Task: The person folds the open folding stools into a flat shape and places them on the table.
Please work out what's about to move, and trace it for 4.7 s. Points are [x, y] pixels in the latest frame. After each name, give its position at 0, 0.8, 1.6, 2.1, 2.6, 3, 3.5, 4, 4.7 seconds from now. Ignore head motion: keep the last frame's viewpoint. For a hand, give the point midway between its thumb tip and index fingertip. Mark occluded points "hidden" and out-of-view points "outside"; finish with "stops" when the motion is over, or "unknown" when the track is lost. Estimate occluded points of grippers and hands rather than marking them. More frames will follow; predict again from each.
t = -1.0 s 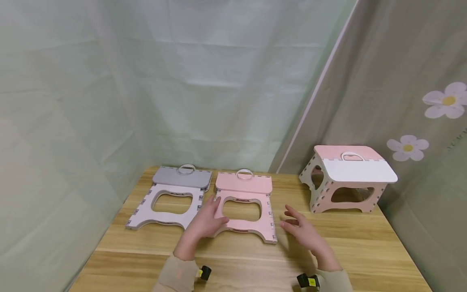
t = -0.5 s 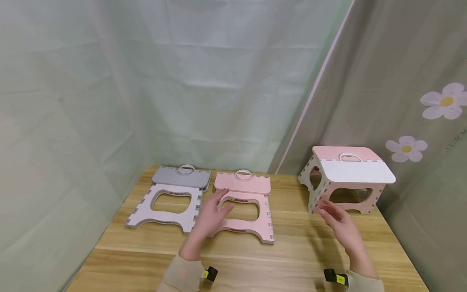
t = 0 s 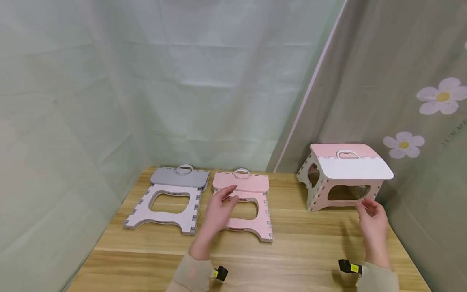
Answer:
pink and white folding stool: [344, 176] [344, 176] [337, 179] [331, 186] [328, 190] [325, 193] stops
left hand: [229, 192] [232, 192] [234, 192] [243, 195] [269, 206] [281, 212] [285, 213] [288, 221] [287, 224]
right hand: [356, 200] [366, 194] [358, 198] [350, 207] [345, 212] [342, 213] [333, 220] stops

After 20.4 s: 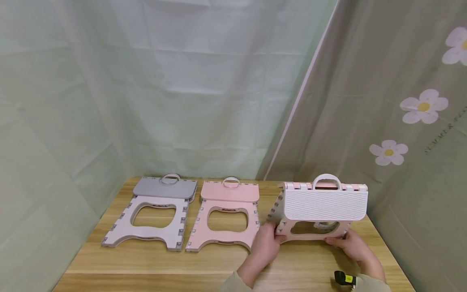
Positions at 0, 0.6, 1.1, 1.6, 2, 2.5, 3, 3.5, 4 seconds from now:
pink and white folding stool: [319, 209] [320, 210] [322, 211] [321, 211] [322, 212] [322, 212] [312, 210] [307, 216] hidden
left hand: [277, 235] [277, 235] [277, 235] [273, 230] [274, 225] [275, 229] [278, 226] [273, 228] unknown
right hand: [319, 235] [319, 237] [318, 237] [325, 231] [325, 232] [324, 232] [332, 235] [333, 234] unknown

